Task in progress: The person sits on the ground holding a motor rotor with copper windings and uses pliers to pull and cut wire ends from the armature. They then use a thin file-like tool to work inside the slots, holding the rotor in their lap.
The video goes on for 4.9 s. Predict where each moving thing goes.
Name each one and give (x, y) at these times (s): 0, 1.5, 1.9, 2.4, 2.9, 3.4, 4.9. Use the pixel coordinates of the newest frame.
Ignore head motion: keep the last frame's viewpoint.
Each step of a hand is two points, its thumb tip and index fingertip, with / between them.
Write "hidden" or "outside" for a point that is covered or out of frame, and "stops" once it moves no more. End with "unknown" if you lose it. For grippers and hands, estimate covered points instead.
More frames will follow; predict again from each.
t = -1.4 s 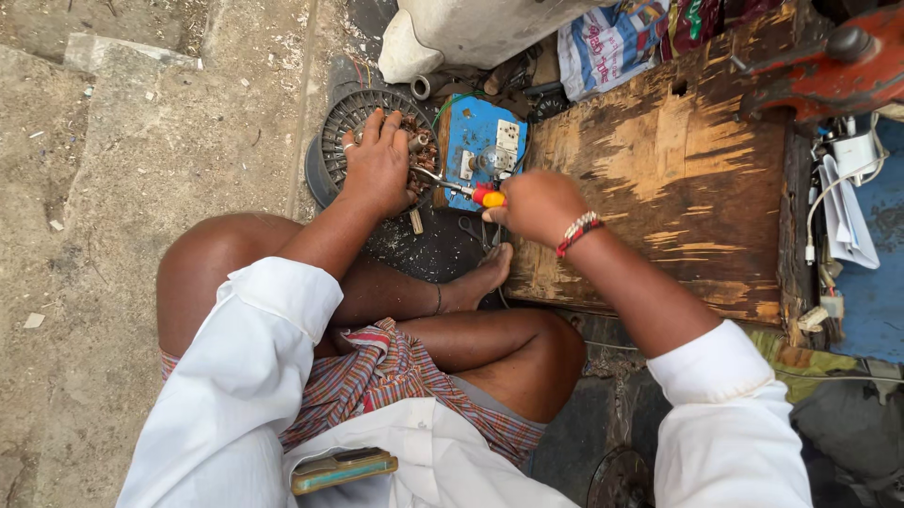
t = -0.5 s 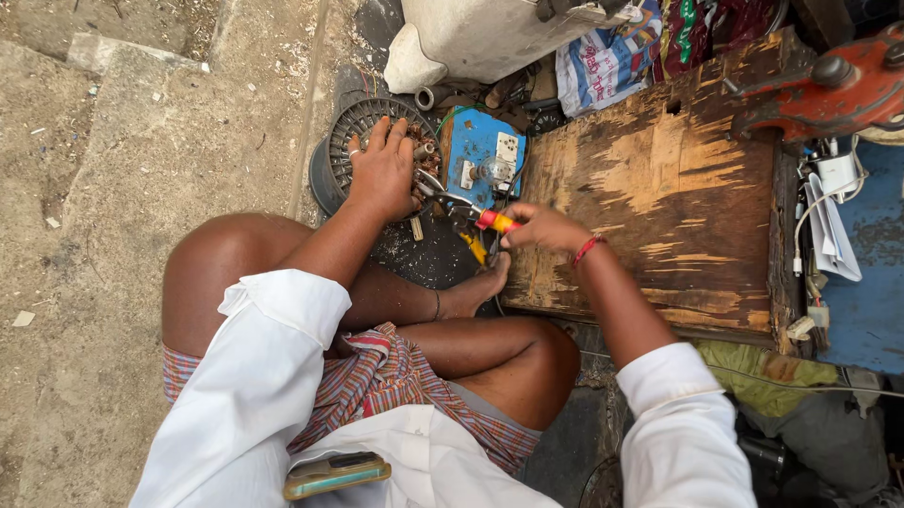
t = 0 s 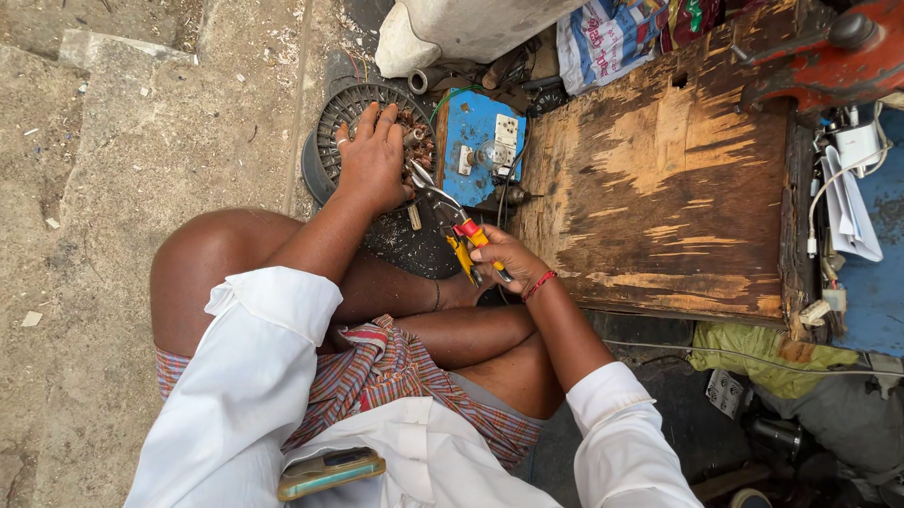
red and yellow pliers: (460, 226) (452, 226) (451, 225) (454, 217) (417, 153) (468, 200) (498, 175)
left hand: (408, 198)/(397, 134) (413, 189)/(404, 128) (413, 186)/(406, 131) (415, 187)/(404, 127) (410, 178)/(410, 130) (416, 192)/(405, 135) (426, 190)/(410, 124)
right hand: (472, 252)/(462, 232) (458, 253)/(470, 244) (492, 265)/(485, 235) (487, 239)/(506, 220) (462, 153)/(472, 134) (505, 230)/(520, 212) (525, 207)/(560, 207)

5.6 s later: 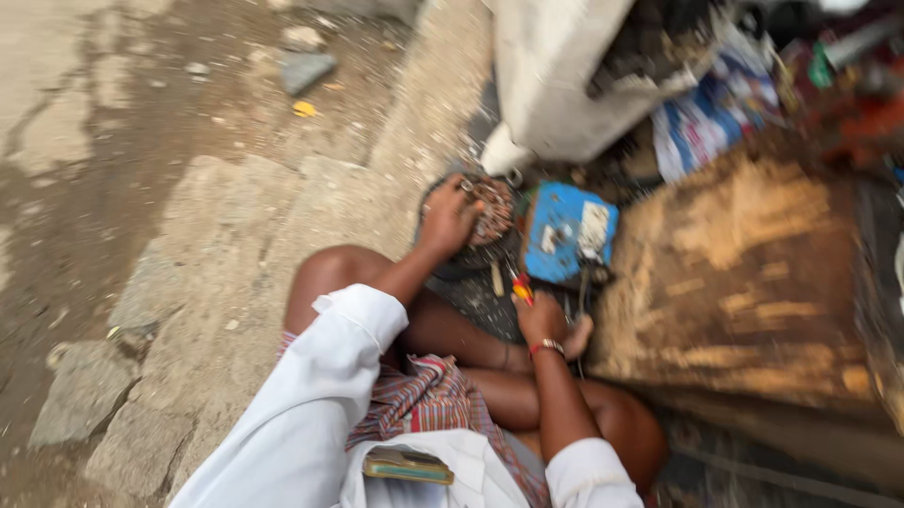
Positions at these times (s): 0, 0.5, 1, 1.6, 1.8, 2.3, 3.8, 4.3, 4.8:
red and yellow pliers: (520, 286) (515, 306) (515, 306) (515, 306) (515, 306) (515, 306) (515, 306) (515, 306) (524, 297)
motor rotor with copper windings: (483, 210) (487, 209) (494, 234) (488, 252) (494, 263) (495, 264) (485, 227) (476, 221) (476, 221)
left hand: (482, 204)/(473, 190) (483, 187)/(490, 200) (481, 209)/(497, 222) (475, 234)/(507, 239) (485, 239)/(514, 246) (484, 242)/(512, 247) (478, 205)/(465, 213) (410, 189)/(413, 172) (427, 229)/(439, 219)
right hand: (511, 292)/(531, 303) (522, 256)/(532, 256) (488, 271)/(496, 248) (524, 260)/(540, 234) (523, 254)/(532, 237) (530, 245)/(537, 234) (494, 199)/(499, 198) (530, 286)/(540, 285) (520, 314)/(538, 302)

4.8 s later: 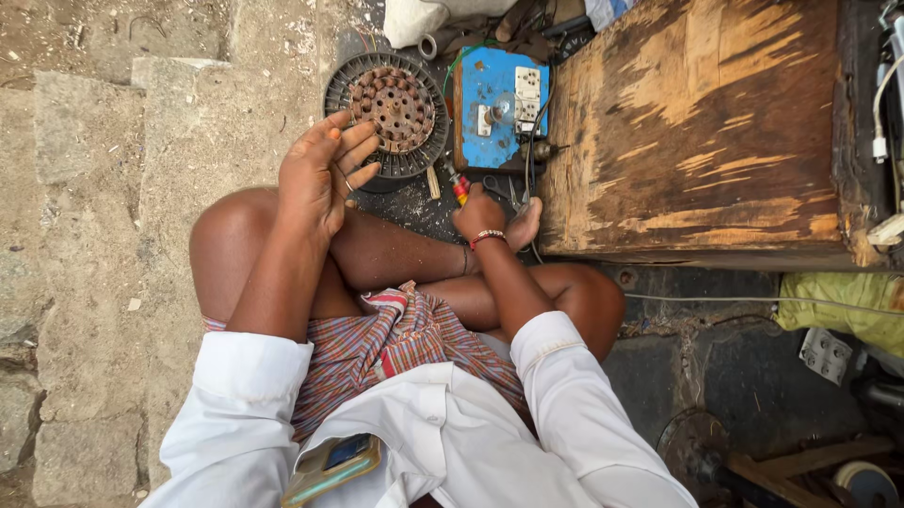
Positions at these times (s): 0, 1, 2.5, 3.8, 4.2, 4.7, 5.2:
thin blade tool with wrapped handle: hidden (436, 192) (462, 171) (445, 171) (415, 181) (440, 172) (432, 109)
left hand: (333, 133)/(345, 116) (353, 152)/(350, 133) (396, 163)/(396, 72) (391, 162)/(375, 59) (388, 164)/(375, 69) (405, 156)/(376, 52) (408, 152)/(380, 54)
right hand: (457, 204)/(473, 188) (435, 182)/(432, 189) (512, 205)/(517, 193) (489, 223)/(494, 224) (422, 226)/(427, 219) (460, 215)/(467, 213) (478, 116)/(482, 115)

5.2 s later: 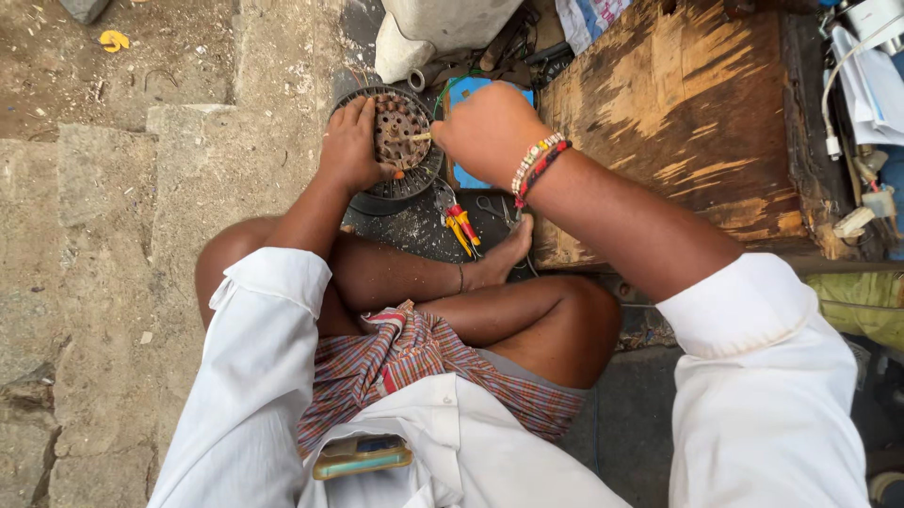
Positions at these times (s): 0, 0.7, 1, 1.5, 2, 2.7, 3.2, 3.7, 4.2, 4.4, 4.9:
thin blade tool with wrapped handle: (418, 137) (463, 106) (425, 87) (423, 81) (476, 183) (684, 339) (785, 466) (476, 224) (463, 212) (461, 214) (452, 211)
left hand: (401, 178)/(370, 90) (395, 144)/(396, 135) (387, 146)/(388, 141) (393, 87)/(383, 85) (475, 251)/(476, 252) (595, 334)/(601, 328) (404, 209)/(401, 201) (372, 182)/(355, 105) (398, 184)/(398, 102) (401, 185)/(399, 105) (402, 190)/(393, 100)
right hand: (461, 140)/(465, 139) (446, 159)/(448, 161) (401, 122)/(416, 129) (410, 124)/(423, 131) (468, 262)/(475, 242) (638, 342)/(638, 342) (727, 463)/(721, 432) (512, 258)/(516, 244) (501, 253)/(505, 239) (497, 260)/(502, 246) (488, 263)/(487, 247)

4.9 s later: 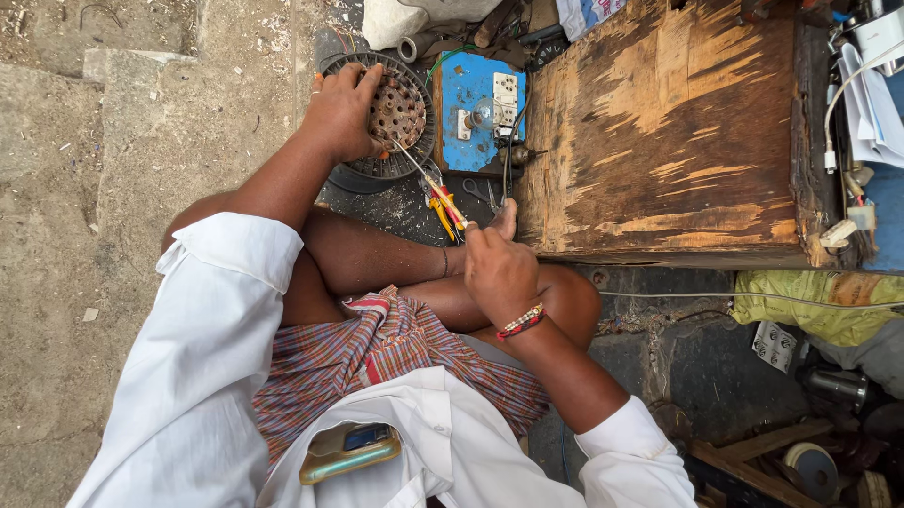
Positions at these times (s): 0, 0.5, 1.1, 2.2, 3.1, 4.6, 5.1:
motor rotor with copper windings: (388, 111) (389, 109) (393, 108) (414, 126) (414, 126) (396, 117) (396, 116)
thin blade tool with wrapped handle: (436, 189) (407, 165) (437, 111) (356, 176) (380, 208) (423, 199) (431, 184)
left hand: (380, 162)/(375, 64) (386, 159)/(358, 54) (395, 157)/(366, 62) (502, 239)/(516, 233) (589, 318)/(596, 303) (389, 160)/(383, 71) (390, 166)/(369, 74)
right hand: (470, 245)/(471, 229) (431, 232)/(436, 220) (491, 138)/(496, 137) (386, 287)/(390, 275) (389, 294)/(396, 274) (440, 259)/(446, 242) (456, 242)/(461, 223)

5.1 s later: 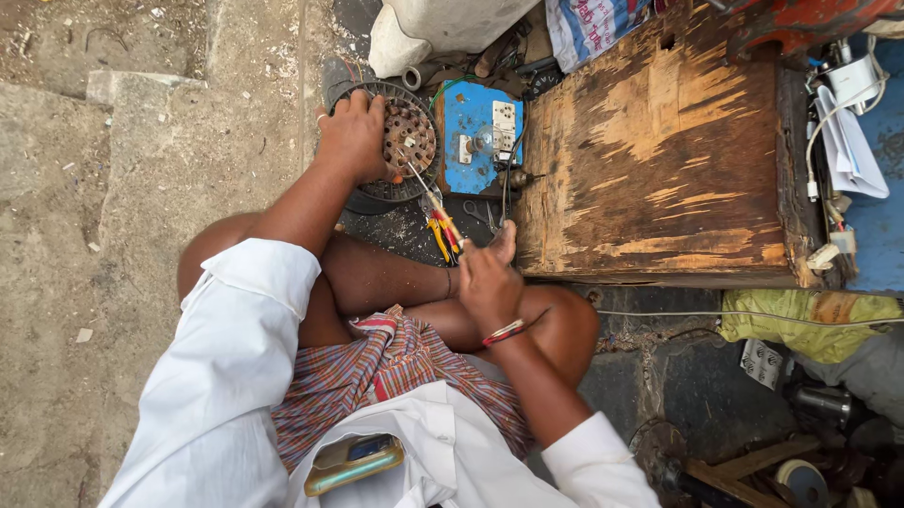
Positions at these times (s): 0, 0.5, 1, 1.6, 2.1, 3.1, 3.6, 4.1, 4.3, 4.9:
motor rotor with copper windings: (401, 137) (399, 135) (390, 137) (374, 141) (374, 141) (394, 139) stops
thin blade tool with wrapped handle: (435, 203) (420, 107) (520, 230) (365, 261) (349, 266) (461, 215) (462, 230) (459, 230) (455, 229) (455, 221)
left hand: (395, 185)/(376, 97) (392, 183)/(370, 94) (377, 133)/(379, 116) (568, 333)/(584, 332) (629, 343)/(648, 332) (379, 184)/(382, 100) stops
right hand: (460, 260)/(464, 241) (477, 101)/(480, 100) (551, 283)/(557, 267) (409, 320)/(407, 304) (397, 332)/(396, 317) (494, 258)/(499, 244) (494, 272)/(498, 260) (489, 274)/(494, 264) (480, 276)/(484, 267) (481, 262)/(486, 255)

